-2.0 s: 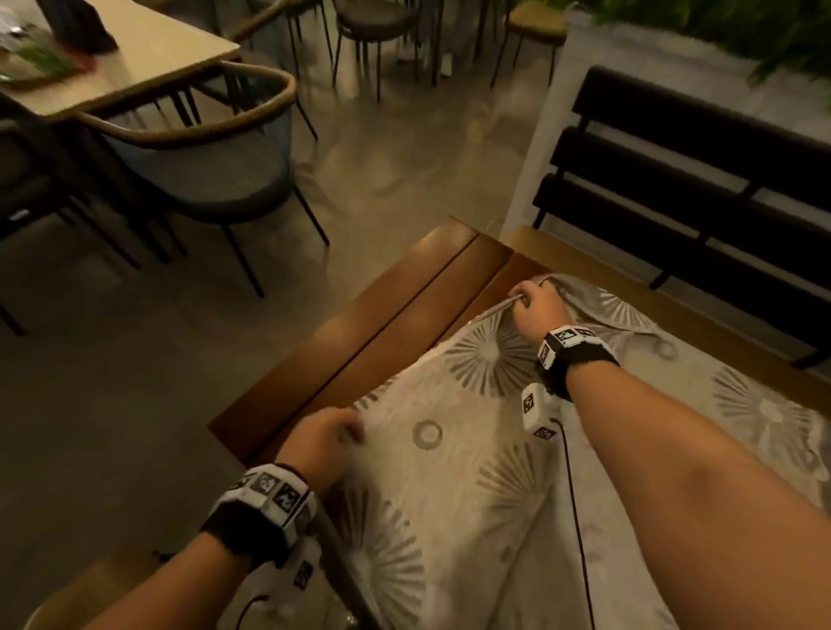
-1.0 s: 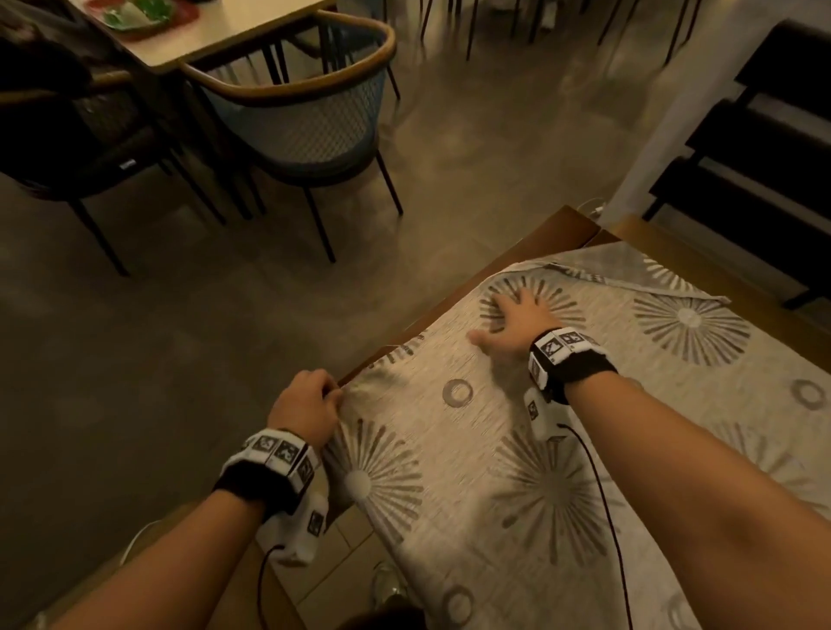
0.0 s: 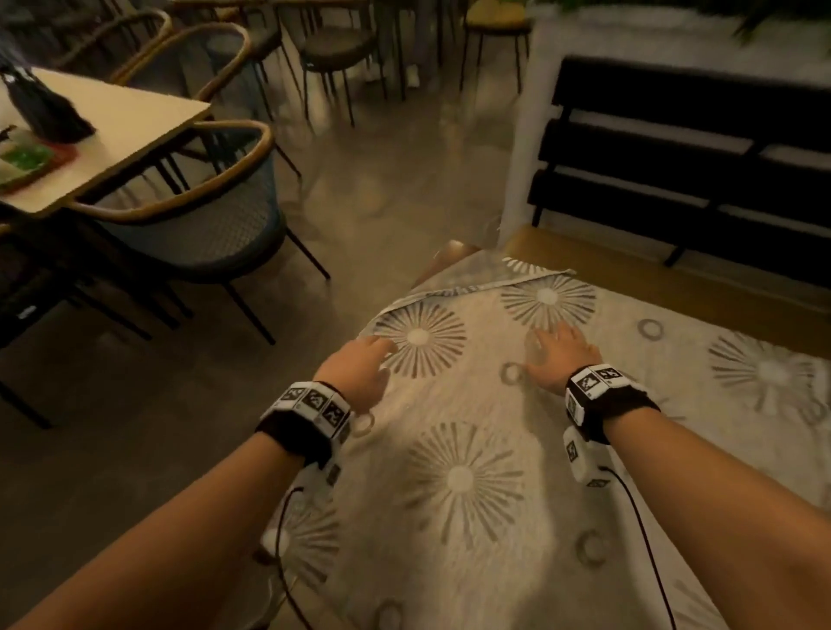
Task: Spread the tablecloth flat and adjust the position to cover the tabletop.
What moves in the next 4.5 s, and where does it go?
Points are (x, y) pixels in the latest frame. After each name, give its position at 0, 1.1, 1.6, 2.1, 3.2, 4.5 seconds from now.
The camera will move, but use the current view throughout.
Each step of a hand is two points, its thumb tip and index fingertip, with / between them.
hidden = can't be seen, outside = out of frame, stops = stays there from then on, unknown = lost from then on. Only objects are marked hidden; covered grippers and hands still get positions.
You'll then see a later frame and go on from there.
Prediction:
beige tablecloth with starburst pattern: (636, 500) (623, 445) (699, 512) (692, 555) outside outside
left hand: (385, 368)/(396, 347) (430, 235)/(431, 226) (459, 261)/(451, 236) (802, 484)/(790, 458) outside outside
right hand: (523, 364)/(534, 334) (510, 356)/(524, 327) (517, 357)/(529, 331) outside/(809, 619) outside unknown

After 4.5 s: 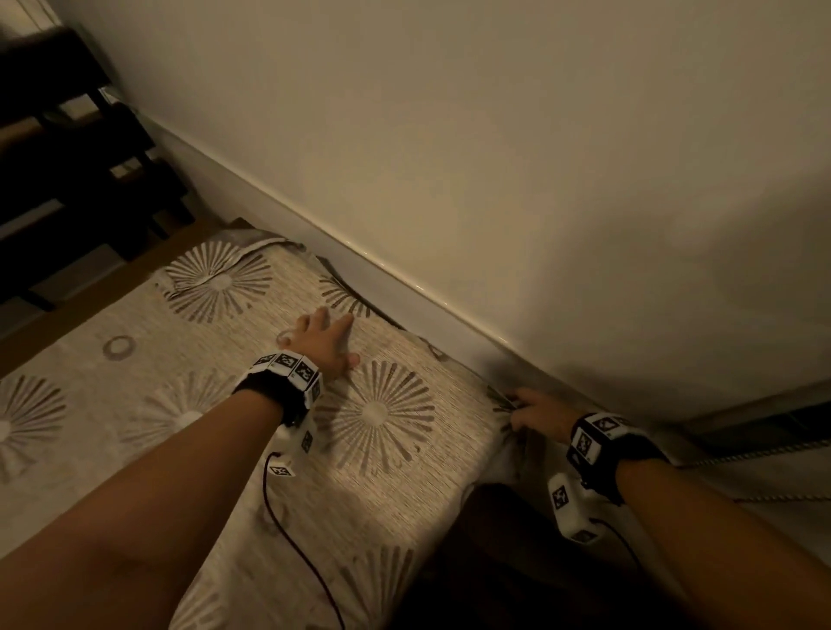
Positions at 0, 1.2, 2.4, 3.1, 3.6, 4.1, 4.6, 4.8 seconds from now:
beige tablecloth with starburst pattern: (169, 481) (10, 588) (146, 383) outside outside outside outside outside
left hand: (357, 355)/(350, 312) (229, 383)/(218, 369) (208, 235)/(179, 199) (117, 377)/(95, 375) outside outside outside/(88, 629) outside/(97, 628)
right hand: (508, 428)/(499, 412) (392, 346)/(391, 344) (281, 250)/(285, 218) (267, 315)/(263, 301) (260, 540)/(265, 448) (316, 471)/(329, 403) outside/(192, 555) (279, 548)/(277, 465)

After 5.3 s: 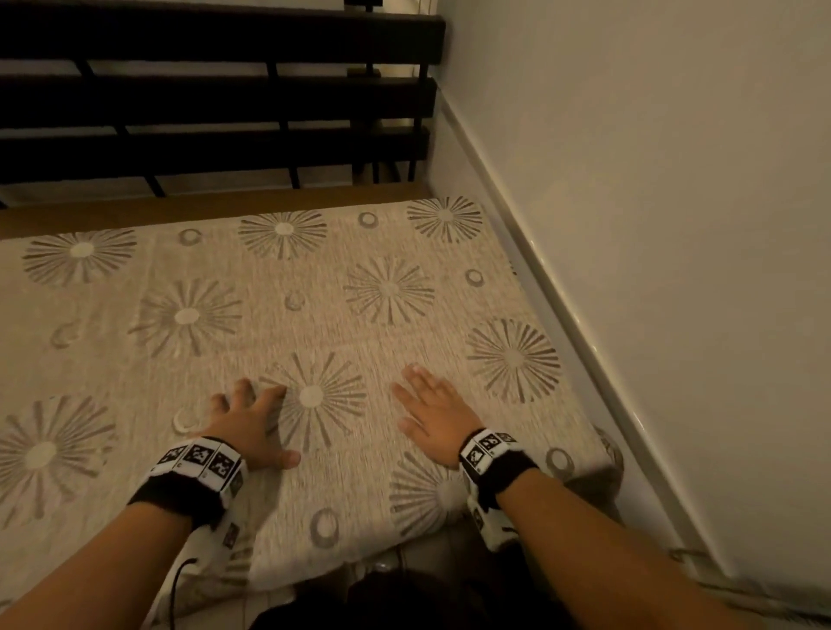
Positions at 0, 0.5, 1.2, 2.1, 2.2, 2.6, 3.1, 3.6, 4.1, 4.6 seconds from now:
beige tablecloth with starburst pattern: (104, 396) (102, 397) (56, 403) (27, 388) (13, 395) outside outside outside outside outside
left hand: (301, 458)/(279, 387) (305, 452)/(274, 391) (322, 457)/(296, 403) (17, 562)/(4, 519) outside outside outside outside outside outside
right hand: (404, 415)/(398, 377) (483, 441)/(481, 402) (396, 436)/(394, 396) (104, 501)/(98, 480) (88, 494)/(93, 473) outside outside outside outside outside

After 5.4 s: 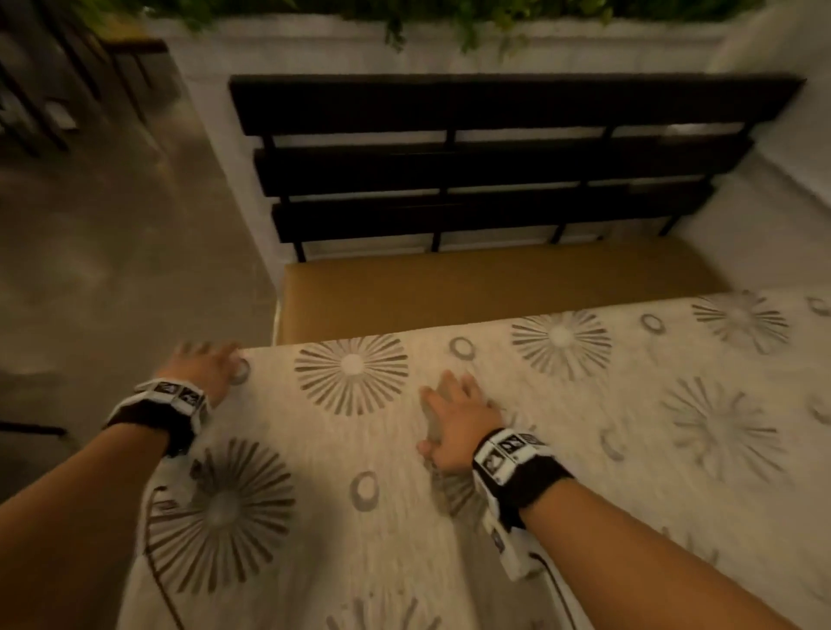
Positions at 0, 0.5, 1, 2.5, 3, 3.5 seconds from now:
beige tablecloth with starburst pattern: (630, 507) (632, 508) (637, 477) (795, 416) outside outside
left hand: (236, 360)/(233, 346) (427, 409)/(420, 364) (707, 364)/(671, 337) (811, 346)/(759, 305) outside outside
right hand: (420, 444)/(421, 386) (556, 430)/(538, 386) (739, 387)/(710, 354) outside unknown

